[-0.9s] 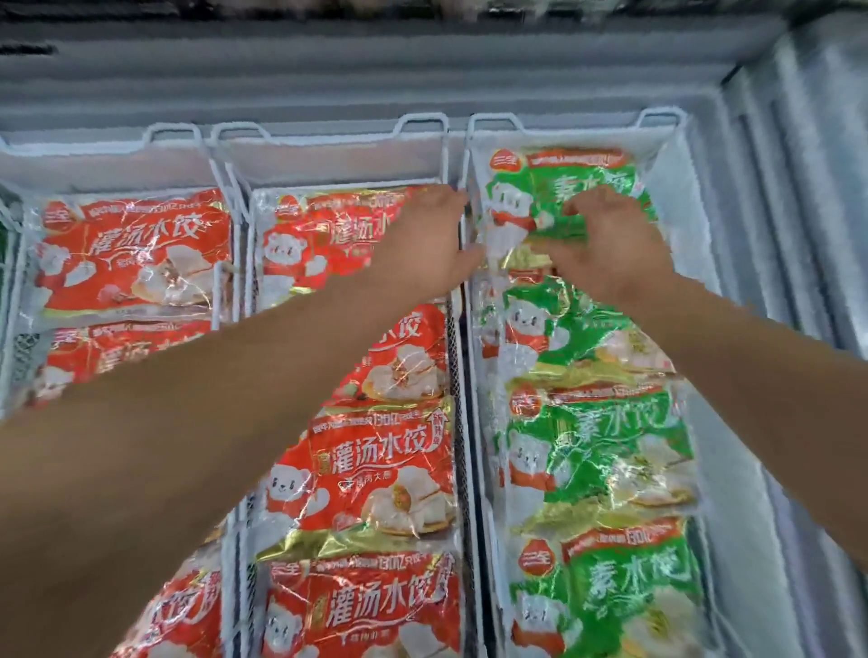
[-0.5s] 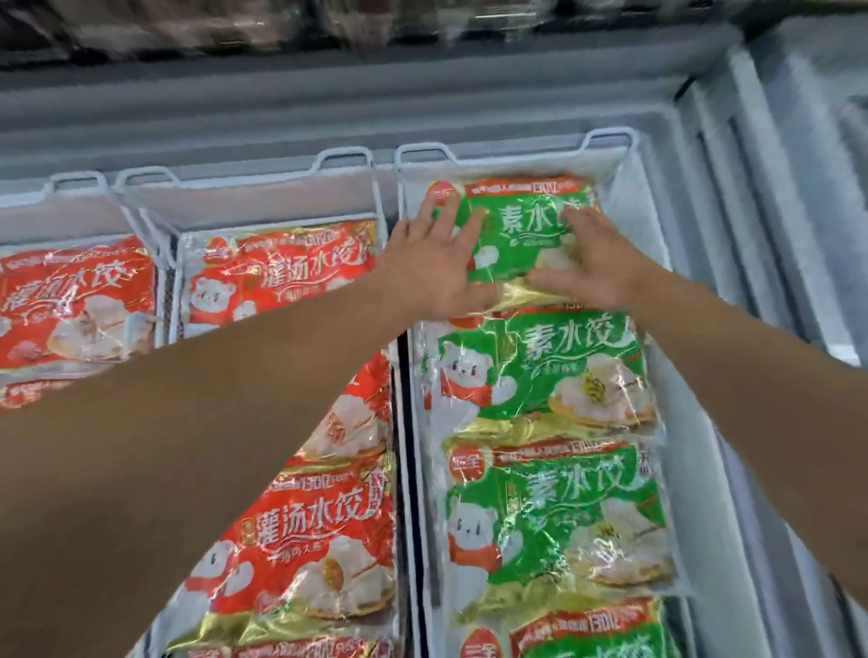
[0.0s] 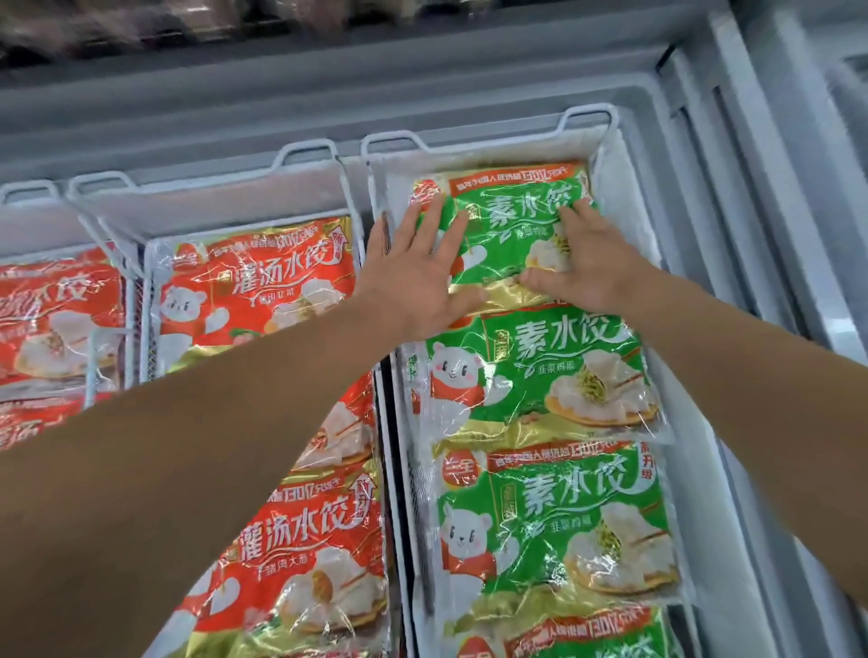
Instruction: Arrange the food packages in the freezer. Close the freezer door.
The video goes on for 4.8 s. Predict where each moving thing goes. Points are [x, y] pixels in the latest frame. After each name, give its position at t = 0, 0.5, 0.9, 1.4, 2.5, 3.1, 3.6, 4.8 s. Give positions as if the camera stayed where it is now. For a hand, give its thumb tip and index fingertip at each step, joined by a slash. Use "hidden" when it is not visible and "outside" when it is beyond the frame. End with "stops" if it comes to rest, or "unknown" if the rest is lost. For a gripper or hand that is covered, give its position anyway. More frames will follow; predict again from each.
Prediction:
left hand: [485, 285]/[462, 207] [484, 288]/[464, 223] [492, 447]/[485, 371] [505, 459]/[502, 391] outside outside outside outside
right hand: [515, 276]/[562, 202] [541, 293]/[571, 248] [517, 446]/[543, 354] [560, 478]/[597, 410] outside/[609, 635] outside/[651, 653] outside outside

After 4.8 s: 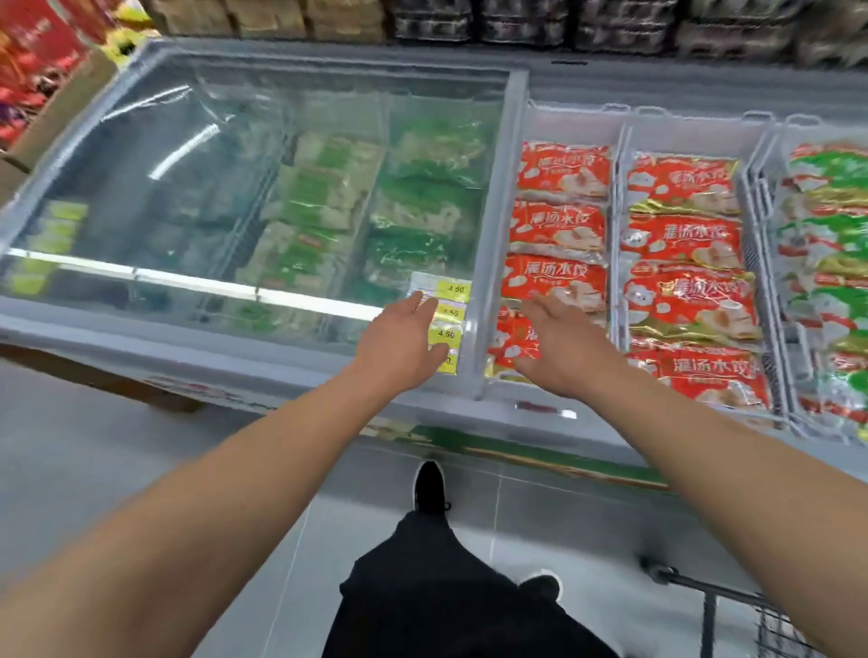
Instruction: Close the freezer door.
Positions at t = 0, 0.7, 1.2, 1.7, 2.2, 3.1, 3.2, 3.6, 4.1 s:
sliding glass freezer door: [278, 210] [249, 188] [294, 188] [488, 210] [746, 232] outside outside outside outside
left hand: [445, 345]/[429, 295] [415, 343]/[410, 280] [462, 346]/[455, 283] [616, 370]/[604, 302] [819, 409]/[824, 343] outside outside outside outside
right hand: [513, 356]/[520, 299] [457, 345]/[466, 276] [506, 352]/[514, 283] [666, 374]/[667, 303] outside outside outside outside outside

